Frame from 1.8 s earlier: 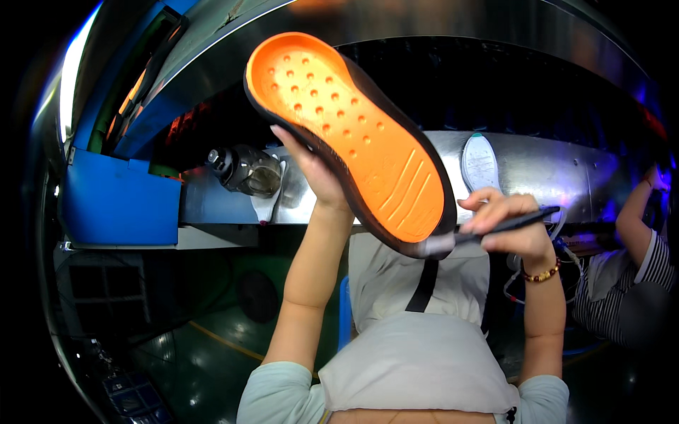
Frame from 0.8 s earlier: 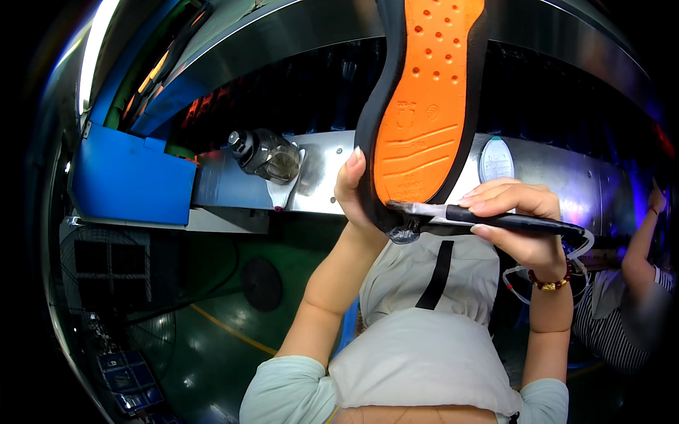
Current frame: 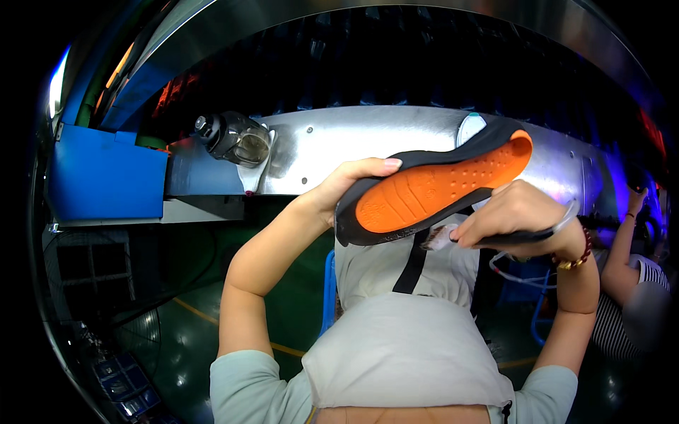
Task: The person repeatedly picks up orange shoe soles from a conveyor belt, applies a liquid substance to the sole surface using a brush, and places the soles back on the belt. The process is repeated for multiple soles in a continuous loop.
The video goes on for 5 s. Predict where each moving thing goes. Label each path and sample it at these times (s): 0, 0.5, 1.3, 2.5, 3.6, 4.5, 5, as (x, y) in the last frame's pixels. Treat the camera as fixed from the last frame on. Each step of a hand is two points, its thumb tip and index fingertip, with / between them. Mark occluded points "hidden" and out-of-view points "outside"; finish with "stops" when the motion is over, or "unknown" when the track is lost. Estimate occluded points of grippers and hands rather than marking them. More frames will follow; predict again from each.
black-handled glue brush: (488, 238) (500, 226) (435, 191) (487, 216) (476, 238) (505, 211) (516, 133)
orange and black shoe sole: (435, 185) (421, 180) (398, 152) (356, 120) (447, 187) (411, 200) (423, 177)
left hand: (392, 157)/(414, 175) (353, 151)/(377, 161) (350, 133)/(409, 127) (276, 121)/(337, 78) (421, 160)/(435, 183) (366, 177)/(380, 193) (372, 173)/(408, 176)
right hand: (473, 240)/(464, 234) (487, 238)/(482, 229) (422, 183)/(420, 171) (468, 229)/(469, 213) (470, 259)/(462, 253) (501, 229)/(495, 218) (500, 150)/(500, 138)

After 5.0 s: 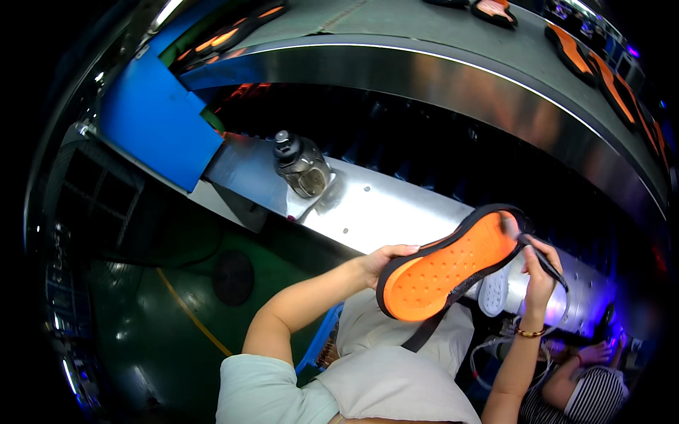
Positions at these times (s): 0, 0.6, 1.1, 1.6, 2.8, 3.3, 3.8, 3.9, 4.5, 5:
black-handled glue brush: (533, 248) (512, 265) (518, 279) (529, 279) (504, 226) (494, 289) (502, 287) (493, 315) (499, 323) (485, 313)
orange and black shoe sole: (454, 263) outside (292, 15) stops
orange and black shoe sole: hidden (483, 4) (483, 4) outside (465, 264) (453, 261) (460, 257) (454, 247) (452, 219) (484, 197)
left hand: (418, 247)/(441, 258) (266, 37)/(301, 19) (461, 8)/outside (496, 22)/(483, 19) (430, 208)/(471, 217) (411, 209)/(459, 217) (408, 198)/(458, 198) (401, 194)/(452, 188) (389, 155)/(440, 149) (410, 230)/(456, 213)
right hand: (517, 258)/(520, 248) (518, 273)/(520, 264) (522, 283)/(517, 277) (530, 279)/(525, 275) (500, 227)/(500, 219) (487, 290)/(488, 281) (487, 292)/(489, 280) (483, 315)/(484, 303) (492, 331)/(495, 318) (485, 319)/(491, 309)

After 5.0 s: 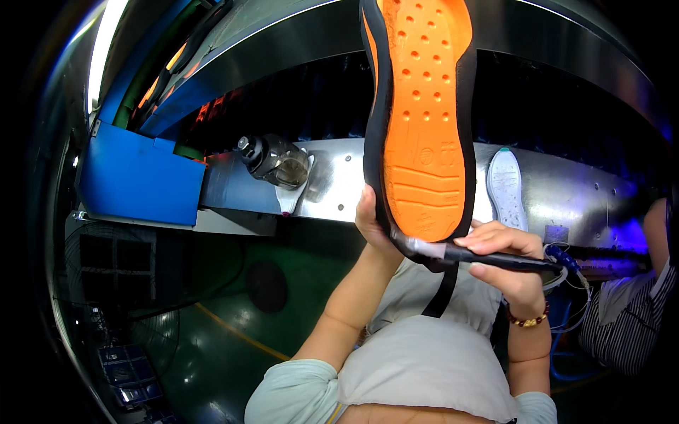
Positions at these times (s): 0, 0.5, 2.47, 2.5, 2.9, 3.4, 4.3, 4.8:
black-handled glue brush: (475, 257) (478, 243) (498, 275) (506, 280) (524, 285) (476, 154) (477, 231) (502, 231)
orange and black shoe sole: (422, 122) (431, 122) (446, 233) (445, 229) (409, 195) (438, 201) (409, 176) (372, 157)
left hand: (356, 187)/(407, 151) (345, 188)/(399, 145) (405, 196)/(427, 207) (399, 194)/(423, 204) (351, 155)/(396, 154) (387, 163)/(450, 157) (340, 159)/(414, 125) (291, 162)/(368, 94)
right hand: (479, 264)/(481, 251) (474, 258)/(479, 245) (497, 280)/(492, 271) (501, 281)/(497, 272) (514, 291)/(517, 274) (463, 159)/(463, 148) (467, 244)/(463, 227) (485, 263)/(485, 244)

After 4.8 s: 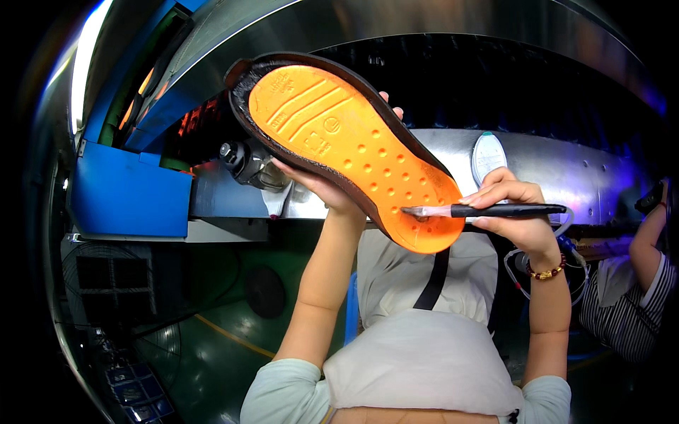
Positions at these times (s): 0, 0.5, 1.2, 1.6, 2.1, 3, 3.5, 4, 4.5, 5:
black-handled glue brush: (483, 211) (464, 221) (493, 264) (505, 240) (531, 217) (498, 173) (526, 198) (531, 183) (494, 187) (452, 201)
orange and black shoe sole: (348, 152) (378, 123) (447, 221) (433, 226) (416, 210) (187, 14) (201, 16) stops
orange and black shoe sole: hidden hidden hidden hidden hidden outside outside outside (415, 190) (416, 179)
left hand: (270, 164)/(339, 91) (323, 189)/(378, 143) (435, 199)/(445, 212) (405, 206)/(421, 217) (365, 208)/(398, 209) (192, 30)/(223, 2) outside (239, 43)/(245, 20) (357, 155)/(418, 141) (367, 159)/(415, 149)
right hand: (469, 244)/(466, 225) (468, 242)/(467, 219) (488, 277)/(476, 270) (507, 255)/(497, 246) (524, 232)/(517, 217) (514, 181)/(514, 169) (530, 199)/(531, 193) (535, 189)/(537, 177) (499, 189)/(497, 175) (436, 198)/(435, 188)

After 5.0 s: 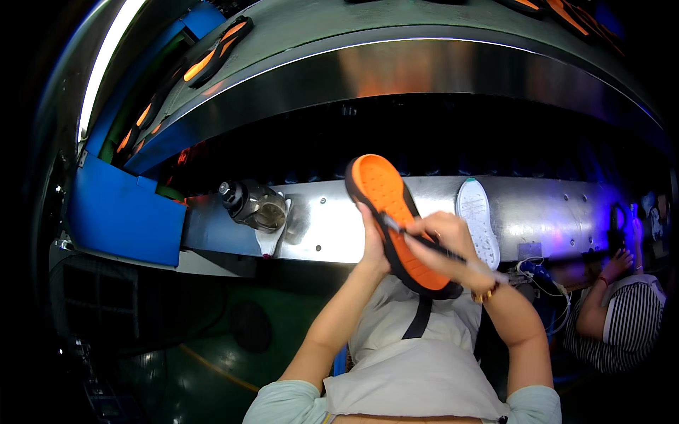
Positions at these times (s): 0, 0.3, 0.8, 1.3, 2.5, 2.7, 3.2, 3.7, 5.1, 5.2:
black-handled glue brush: (430, 244) (460, 235) (449, 246) (468, 254) (449, 273) (454, 261) (457, 269) (455, 317) (473, 290) (480, 296)
orange and black shoe sole: (398, 225) (409, 243) (408, 238) (391, 224) (400, 166) (409, 171) (425, 174) (430, 195) (430, 258) (423, 259)
left hand: (355, 206)/(399, 197) (357, 214)/(413, 204) (344, 215)/(400, 197) (325, 202)/(376, 177) (330, 242)/(382, 193) (337, 220)/(370, 196) (344, 197)/(381, 177) (361, 186)/(401, 178) (394, 228)/(417, 233) (383, 229)/(408, 233)
right hand: (415, 242)/(415, 233) (449, 242)/(446, 232) (435, 258)/(430, 246) (451, 264)/(449, 252) (453, 289)/(455, 272) (454, 283)/(457, 265) (451, 291)/(453, 277) (444, 320)/(443, 309) (470, 299)/(463, 294) (473, 297)/(467, 292)

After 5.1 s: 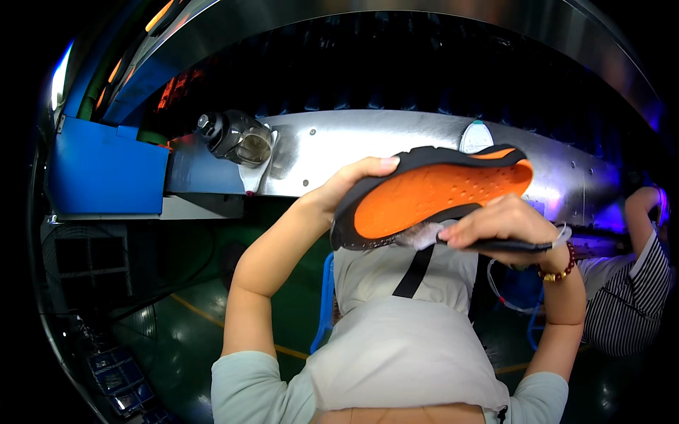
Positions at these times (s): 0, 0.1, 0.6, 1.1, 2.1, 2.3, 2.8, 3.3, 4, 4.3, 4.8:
black-handled glue brush: (475, 242) (484, 249) (477, 204) (427, 209) (456, 218) (478, 204) (462, 208) (477, 264) (491, 229) (507, 217) (527, 216)
orange and black shoe sole: (430, 197) (422, 198) (379, 166) (391, 165) (354, 134) (347, 133) (390, 98) (438, 181) (422, 207) (416, 201) (410, 202)
left hand: (388, 159)/(414, 169) (375, 159)/(404, 168) (342, 125)/(411, 132) (336, 135)/(403, 126) (276, 129)/(361, 73) (260, 131)/(344, 67) (319, 161)/(387, 122) (396, 163)/(427, 177) (370, 182)/(391, 199) (338, 197)/(379, 196) (337, 204)/(381, 194)
right hand: (471, 251)/(464, 245) (475, 250)/(469, 243) (471, 211)/(470, 192) (422, 204)/(423, 196) (449, 232)/(448, 216) (462, 237)/(461, 221) (464, 229)/(463, 209) (466, 268)/(457, 263) (491, 246)/(484, 237) (503, 238)/(499, 227) (518, 235)/(508, 216)

